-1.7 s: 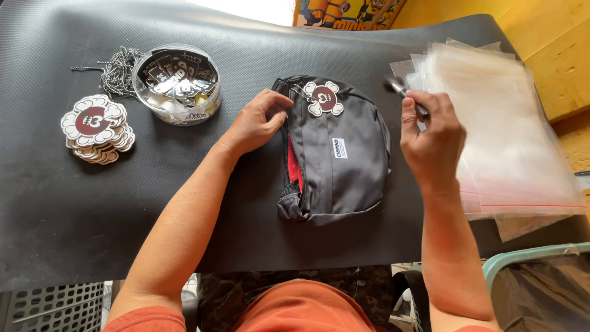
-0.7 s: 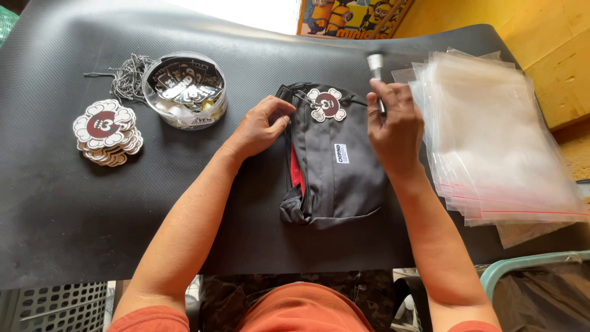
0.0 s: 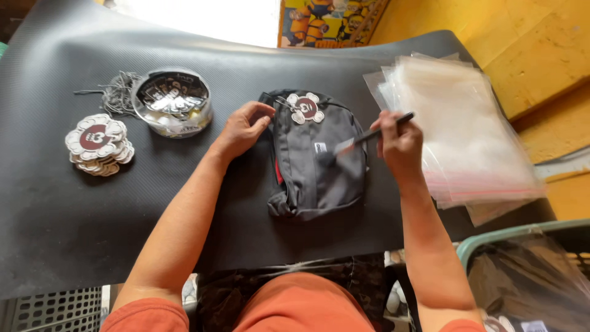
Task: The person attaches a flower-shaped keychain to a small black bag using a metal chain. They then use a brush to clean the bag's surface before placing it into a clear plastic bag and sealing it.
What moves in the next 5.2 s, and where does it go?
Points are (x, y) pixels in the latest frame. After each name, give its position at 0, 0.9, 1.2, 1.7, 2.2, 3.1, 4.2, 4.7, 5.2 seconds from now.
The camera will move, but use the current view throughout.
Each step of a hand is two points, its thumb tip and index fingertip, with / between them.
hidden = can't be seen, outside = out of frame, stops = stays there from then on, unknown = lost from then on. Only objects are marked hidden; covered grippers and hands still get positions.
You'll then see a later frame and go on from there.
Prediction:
black makeup brush: (363, 138) (405, 156) (292, 192) (235, 151) (346, 143) (383, 152) stops
clear zip bag with red seal: (458, 129) (458, 129) (458, 129) (458, 129) (458, 129) (458, 129) (455, 121) (450, 110) (361, 71)
left hand: (267, 117)/(274, 109) (298, 214)/(297, 191) (288, 198)/(296, 210) (244, 157)/(231, 155) (357, 159)/(337, 154) (287, 159)/(270, 156) (192, 132)/(182, 134) (211, 121)/(203, 118) (280, 144)/(261, 133)
right hand: (387, 113)/(372, 130) (412, 172)/(406, 162) (296, 238)/(291, 228) (366, 175)/(363, 164) (352, 174)/(351, 152) (456, 174)/(457, 170) (462, 114)/(461, 116) (442, 107)/(442, 110) (351, 81)/(352, 87)

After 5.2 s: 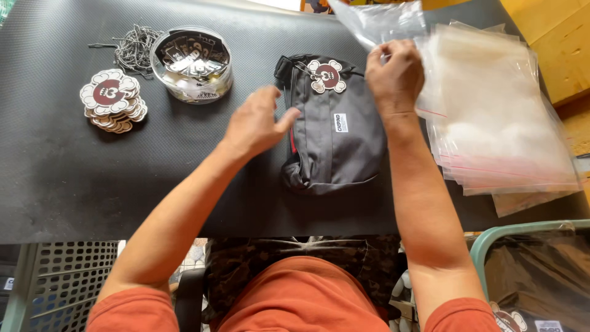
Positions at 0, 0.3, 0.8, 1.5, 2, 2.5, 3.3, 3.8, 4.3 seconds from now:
small black bag with flower tag: (334, 125) (333, 126) (324, 141) stops
clear zip bag with red seal: (392, 37) (375, 55) (363, 44) (356, 42) (356, 42) (352, 42) (350, 42) (346, 37) (340, 38)
round clear tub of stickers: (193, 65) (193, 65) (193, 65) (193, 65) (193, 65) (185, 54) (174, 37) (175, 33) (173, 25)
left hand: (297, 113)/(278, 100) (297, 117)/(291, 89) (155, 29)/(157, 17) (156, 57)/(155, 34) (174, 35)/(167, 31) (167, 28)/(153, 44) (157, 12)/(136, 33) (140, 8)/(143, 19) outside
right hand: (380, 47)/(381, 54) (351, 50)/(353, 55) (337, 55)/(339, 61) (338, 64)/(339, 70) (333, 64)/(335, 69) (333, 65)/(336, 71) (337, 59)/(338, 66) (333, 58)/(335, 65) (331, 54)/(333, 62)

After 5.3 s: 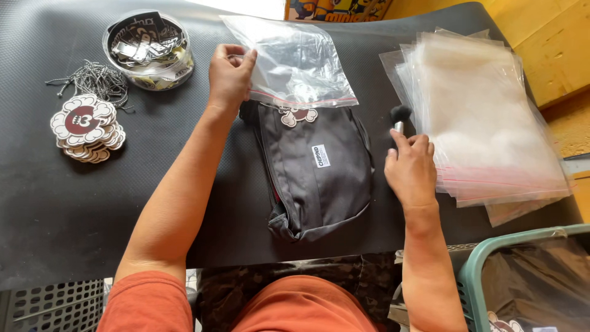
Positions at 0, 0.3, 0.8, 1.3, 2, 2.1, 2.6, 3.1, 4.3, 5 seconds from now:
small black bag with flower tag: (313, 162) (313, 162) (318, 179) (337, 198) (337, 198) (337, 199) (338, 200) (338, 199) (336, 196) (302, 152)
black makeup brush: (401, 140) (409, 132) (409, 150) stops
left hand: (255, 49)/(245, 51) (250, 53)/(238, 48) (248, 63)/(250, 61) (261, 86)/(262, 65) (291, 102)/(288, 105) (288, 104)/(286, 103) (287, 106)/(287, 104) (291, 113)/(288, 111) (300, 106)/(296, 104) (306, 112)/(305, 106)
right hand: (393, 152)/(392, 131) (386, 137)/(395, 125) (355, 153)/(365, 146) (380, 185)/(396, 167) (382, 190)/(397, 171) (382, 192)/(396, 173) (379, 194)/(394, 174) (382, 198)/(397, 179) (380, 185)/(390, 170) (349, 170)/(364, 140)

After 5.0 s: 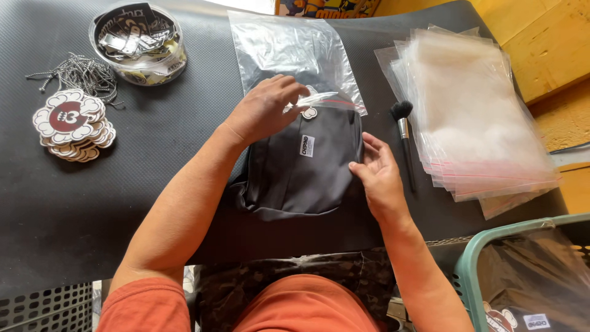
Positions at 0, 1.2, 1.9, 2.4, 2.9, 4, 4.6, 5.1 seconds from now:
small black bag with flower tag: (301, 148) (299, 107) (307, 116) (311, 133) (308, 111) (305, 84) stops
clear zip bag with red seal: (295, 63) (293, 70) (305, 83) (310, 94) (306, 93) stops
left hand: (304, 107)/(304, 101) (306, 119)/(307, 120) (272, 139)/(266, 146) (272, 162)/(265, 167) (257, 155)/(259, 159) (269, 139)/(272, 138) (270, 140)/(271, 139) (265, 141)/(269, 138)
right hand: (348, 166)/(363, 135) (331, 165)/(330, 154) (333, 168)/(335, 160) (309, 224)/(309, 199) (313, 167)/(317, 163) (338, 141)/(338, 128) (355, 147)/(354, 140) (311, 149)/(317, 128)

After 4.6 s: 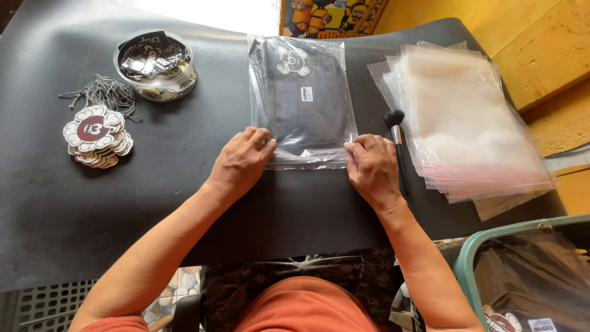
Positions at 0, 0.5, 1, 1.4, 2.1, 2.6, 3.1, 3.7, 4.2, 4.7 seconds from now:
left hand: (269, 148)/(270, 147) (265, 149)/(269, 146) (257, 147)/(266, 146) (262, 156)/(260, 143) (249, 150)/(245, 140) (247, 155)/(246, 136) (305, 158)/(299, 159) stops
right hand: (349, 153)/(347, 147) (308, 156)/(313, 136) (307, 153)/(314, 139) (346, 156)/(354, 142) (365, 149)/(366, 134) (363, 153)/(361, 143) (363, 151)/(360, 147) (328, 170)/(328, 158) (319, 163)/(322, 157) (319, 160)/(320, 158)

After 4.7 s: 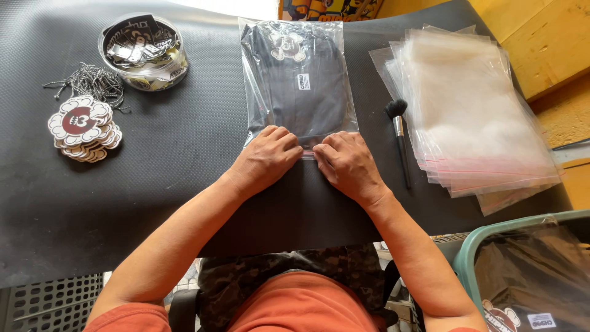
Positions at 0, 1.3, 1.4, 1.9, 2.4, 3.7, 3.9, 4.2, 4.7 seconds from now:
left hand: (298, 152)/(292, 155) (299, 154)/(290, 160) (298, 154)/(290, 160) (297, 157)/(290, 161) (296, 158)/(291, 161) (304, 160)/(304, 155) (303, 162)/(305, 155) (303, 163)/(303, 158) (305, 163)/(305, 161)
right hand: (316, 153)/(317, 151) (322, 155)/(321, 155) (324, 155)/(321, 156) (324, 157)/(319, 156) (324, 158)/(319, 156) (343, 157)/(339, 153) (353, 160)/(343, 153) (353, 162)/(343, 154) (357, 159)/(346, 148)

